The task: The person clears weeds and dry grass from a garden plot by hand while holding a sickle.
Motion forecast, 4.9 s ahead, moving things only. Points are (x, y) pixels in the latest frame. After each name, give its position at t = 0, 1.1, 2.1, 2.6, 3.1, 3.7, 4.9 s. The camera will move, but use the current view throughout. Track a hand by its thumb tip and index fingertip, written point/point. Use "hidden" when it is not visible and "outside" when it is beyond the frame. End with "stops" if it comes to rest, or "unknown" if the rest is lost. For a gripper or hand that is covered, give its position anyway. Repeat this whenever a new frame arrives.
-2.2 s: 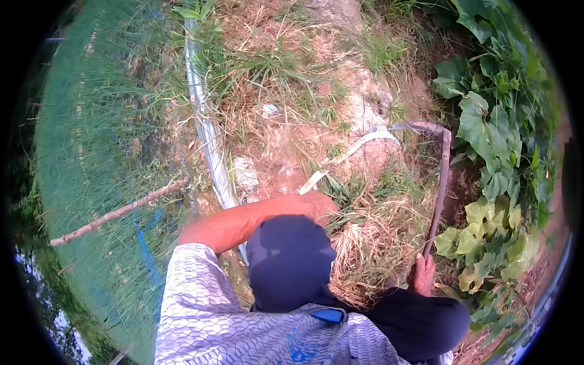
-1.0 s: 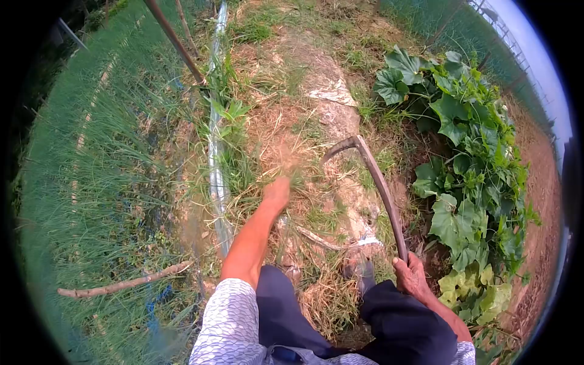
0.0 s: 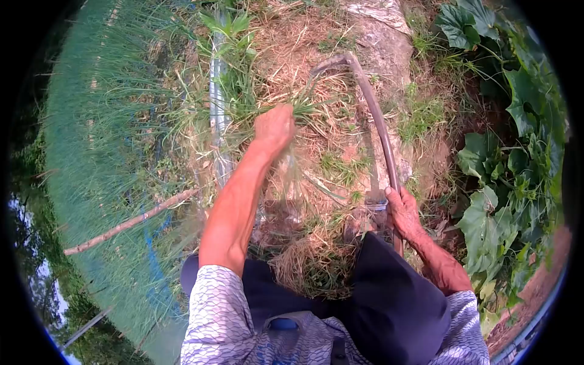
sickle with long wooden handle: (379, 123) (414, 111) (340, 158) (349, 166) (336, 130) (336, 145) (371, 121)
bunch of long green grass: (285, 114) (281, 178) (266, 174) (270, 204) (242, 142) (254, 188) (339, 248)
left hand: (288, 115)/(288, 116) (285, 192)/(284, 189) (261, 160)/(258, 162) (271, 185)/(269, 188) (251, 126)/(252, 115) (255, 162)/(248, 172) (329, 233)/(324, 228)
right hand: (388, 189)/(387, 197) (409, 186)/(409, 197) (368, 227)/(370, 228) (382, 238)/(383, 239) (357, 198)/(363, 202) (368, 214)/(375, 214) (389, 195)/(389, 199)

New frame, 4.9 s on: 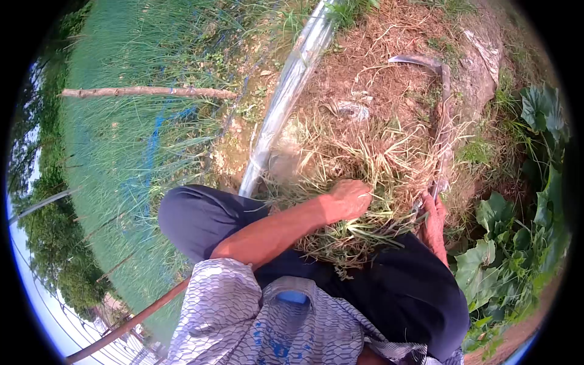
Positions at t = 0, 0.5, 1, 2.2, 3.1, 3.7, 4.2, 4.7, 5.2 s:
sickle with long wooden handle: (443, 123) (441, 125) (440, 120) (434, 98) (279, 134) (270, 123) (283, 113) (304, 110) (306, 108)
bunch of long green grass: (356, 219) (345, 190) stops
pile of dry grass and weeds: (351, 214) (349, 192) (376, 221) (362, 194) stops
left hand: (357, 199)/(354, 192) (326, 149)/(320, 136) (391, 215)/(378, 198) (271, 223)/(271, 207) (259, 278)/(251, 268) (225, 229)/(221, 228) (224, 224)/(213, 215) (226, 217)/(225, 213) (229, 218)/(229, 214)
right hand: (425, 194)/(422, 198) (418, 193)/(416, 195) (419, 194)/(419, 198) (414, 188)/(421, 197) (350, 199)/(360, 198) (334, 201)/(345, 201) (340, 204)/(350, 205) (361, 203)/(369, 201) (364, 211)/(373, 210)

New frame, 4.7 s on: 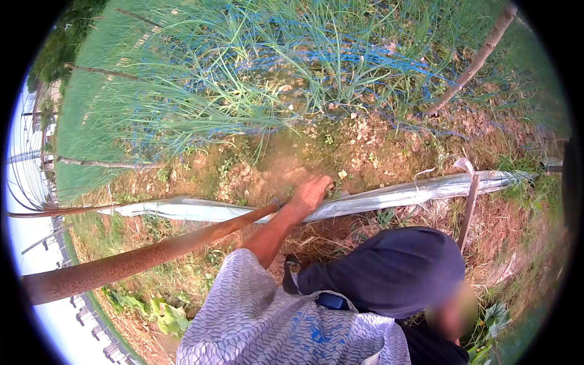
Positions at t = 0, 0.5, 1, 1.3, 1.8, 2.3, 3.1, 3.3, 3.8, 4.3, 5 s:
sickle with long wooden handle: (469, 214) (477, 222) (494, 227) (482, 200) (461, 195) (468, 204) (467, 203) (469, 206) (465, 205) (457, 194) (506, 224)
blue plastic netting: (360, 57) (360, 57) (360, 57) (360, 57) (360, 57) (328, 59) (317, 56) (349, 53) (378, 59) (361, 58) (409, 68)
left hand: (326, 187)/(329, 183) (326, 190)/(328, 186) (338, 190)/(338, 187) (346, 183)/(344, 182) (346, 177)/(337, 171) (228, 123)/(236, 118) (241, 181)/(240, 178) (194, 190)/(209, 174) (239, 172)/(240, 168) (285, 173)/(264, 165) (396, 179)/(390, 172)
right hand: (442, 292)/(440, 292) (447, 299)/(445, 301) (470, 288)/(470, 290) (477, 273)/(478, 274) (473, 262)/(478, 265) (473, 275)/(477, 278) (476, 274)/(480, 275) (474, 275)/(478, 277) (478, 277)/(481, 278) (482, 275)/(483, 272) (493, 280)/(489, 285)

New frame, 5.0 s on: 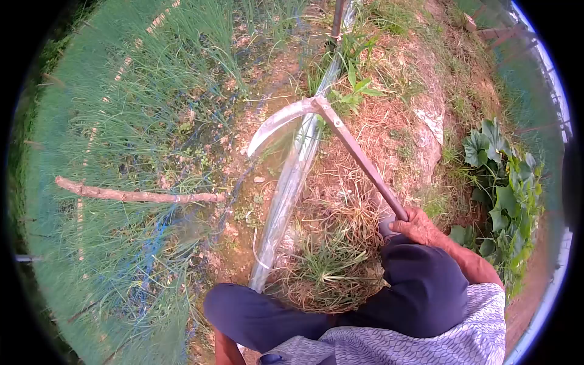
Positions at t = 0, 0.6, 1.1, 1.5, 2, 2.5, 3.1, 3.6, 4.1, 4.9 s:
sickle with long wooden handle: (356, 151) (417, 140) (417, 134) (417, 134) (417, 134) (417, 134) (417, 134) (408, 136) (418, 146) (425, 140)
broad-leaved green weed: (356, 91) (356, 91) (342, 93) (359, 153) (326, 114) (339, 84) (408, 153) (407, 165) (419, 168) (422, 163)
left hand: (226, 294)/(225, 289) (257, 308)/(260, 303) (287, 299)/(293, 296) (297, 298)/(306, 295) (302, 292)/(316, 288) (308, 256)/(328, 257) (349, 128)/(365, 166) (410, 104)/(399, 111) (419, 124)/(409, 120) (405, 93)/(401, 92)
right hand: (391, 226)/(397, 227) (417, 171)/(423, 164) (336, 107)/(340, 111) (368, 163)/(363, 155) (331, 134)/(335, 136) (333, 106)/(336, 102) (409, 174)/(418, 181) (419, 188)/(420, 191) (423, 190)/(418, 191) (424, 175)/(421, 181)

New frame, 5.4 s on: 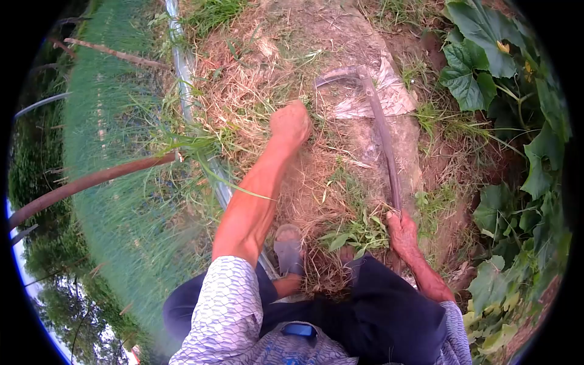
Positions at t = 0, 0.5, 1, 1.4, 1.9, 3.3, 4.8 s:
sickle with long wooden handle: (382, 132) (382, 161) (376, 71) (394, 108) (385, 104) (374, 66) (397, 129)
broad-leaved green weed: (360, 235) (364, 244) (372, 174) (381, 209) (382, 185) (375, 133) (393, 240)
small handful of green weeds: (301, 102) (310, 183) (312, 169) (292, 174) stops
left hand: (302, 109)/(296, 114) (305, 189)/(300, 189) (315, 184)/(302, 181) (295, 182)/(287, 179) stops
right hand: (391, 214)/(392, 213) (391, 243)/(393, 243) (390, 121)/(392, 140) (412, 180)/(412, 194) (406, 171)/(412, 182) (401, 105)/(409, 130) (415, 201)/(420, 221)

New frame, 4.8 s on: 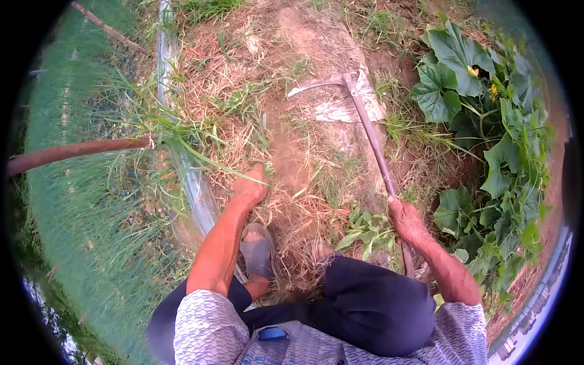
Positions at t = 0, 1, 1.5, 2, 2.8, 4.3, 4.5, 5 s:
sickle with long wooden handle: (370, 132) (365, 91) (355, 93) (348, 107) (337, 183) (269, 113) (268, 109) (298, 109)
broad-leaved green weed: (368, 232) (354, 152) (351, 181) (344, 205) (350, 240) (312, 224) (311, 223) (327, 239)
tall grass clump with pale roots: (181, 130) (181, 130) (181, 130) (181, 130) (181, 130) (199, 136) (203, 136) (267, 207)
small handful of green weeds: (266, 170) (269, 171) (248, 105) (235, 112) (259, 219) hidden hidden hidden
left hand: (267, 180)/(258, 175) (264, 179)/(257, 175) (258, 111)/(253, 99) (230, 120)/(229, 117) (244, 215)/(244, 209) (189, 131)/(179, 118) (196, 133)/(192, 139) (279, 224)/(274, 221)
right hand: (388, 195)/(392, 215) (380, 124)/(377, 143) (371, 153)/(370, 160) (361, 182)/(362, 191) (369, 248)/(369, 248) (305, 175)/(312, 173) (304, 171)/(311, 170) (326, 192)/(327, 189)

